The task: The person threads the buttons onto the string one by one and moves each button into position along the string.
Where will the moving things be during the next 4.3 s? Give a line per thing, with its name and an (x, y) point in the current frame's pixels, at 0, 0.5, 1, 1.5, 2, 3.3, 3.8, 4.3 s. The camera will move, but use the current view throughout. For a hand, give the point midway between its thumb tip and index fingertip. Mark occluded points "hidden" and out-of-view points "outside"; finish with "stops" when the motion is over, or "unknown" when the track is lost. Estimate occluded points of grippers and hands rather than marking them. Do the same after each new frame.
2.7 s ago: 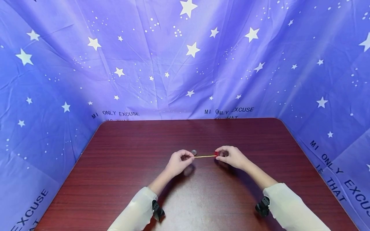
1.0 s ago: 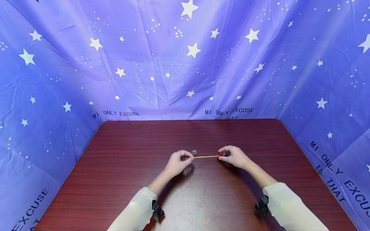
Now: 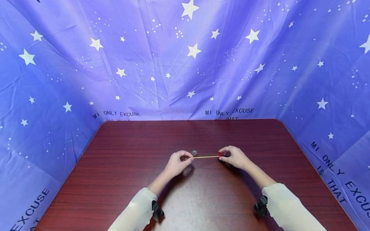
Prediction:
yellow string: (209, 157) (209, 157) (209, 158) (208, 158) (208, 158) (206, 158) (202, 157) (197, 158)
right hand: (223, 157) (223, 157) (222, 157) (223, 158) (223, 158) (215, 154) (208, 154) (200, 157)

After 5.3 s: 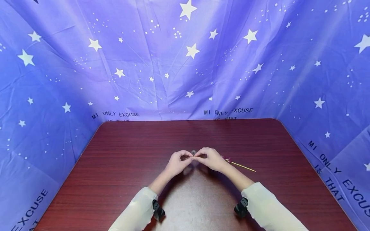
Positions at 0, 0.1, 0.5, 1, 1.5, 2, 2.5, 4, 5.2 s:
left hand: (195, 159) (196, 159) (196, 159) (194, 159) (188, 158) (182, 157) (180, 156) (180, 155) (182, 153)

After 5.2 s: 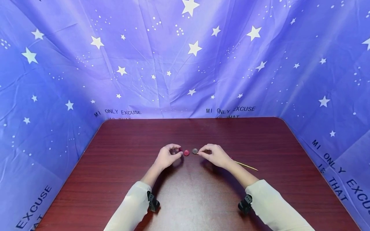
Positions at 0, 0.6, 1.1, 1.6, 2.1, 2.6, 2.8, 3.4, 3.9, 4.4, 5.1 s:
dark maroon button: (180, 150) (187, 151) (191, 151) (194, 152) stops
left hand: (183, 151) (190, 152) (194, 153) (197, 154) stops

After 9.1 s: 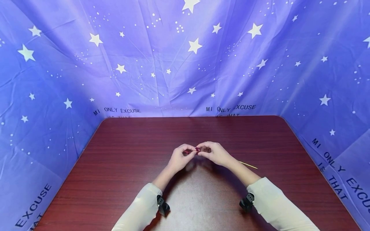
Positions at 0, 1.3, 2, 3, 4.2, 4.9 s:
yellow string: (244, 163) (198, 151) (200, 151) (204, 151) (207, 153) (206, 154)
dark maroon button: (198, 150) (202, 150) (205, 150) (211, 151) (216, 153) (215, 153)
right hand: (200, 152) (205, 152) (207, 151) (213, 152) (218, 155) (217, 156)

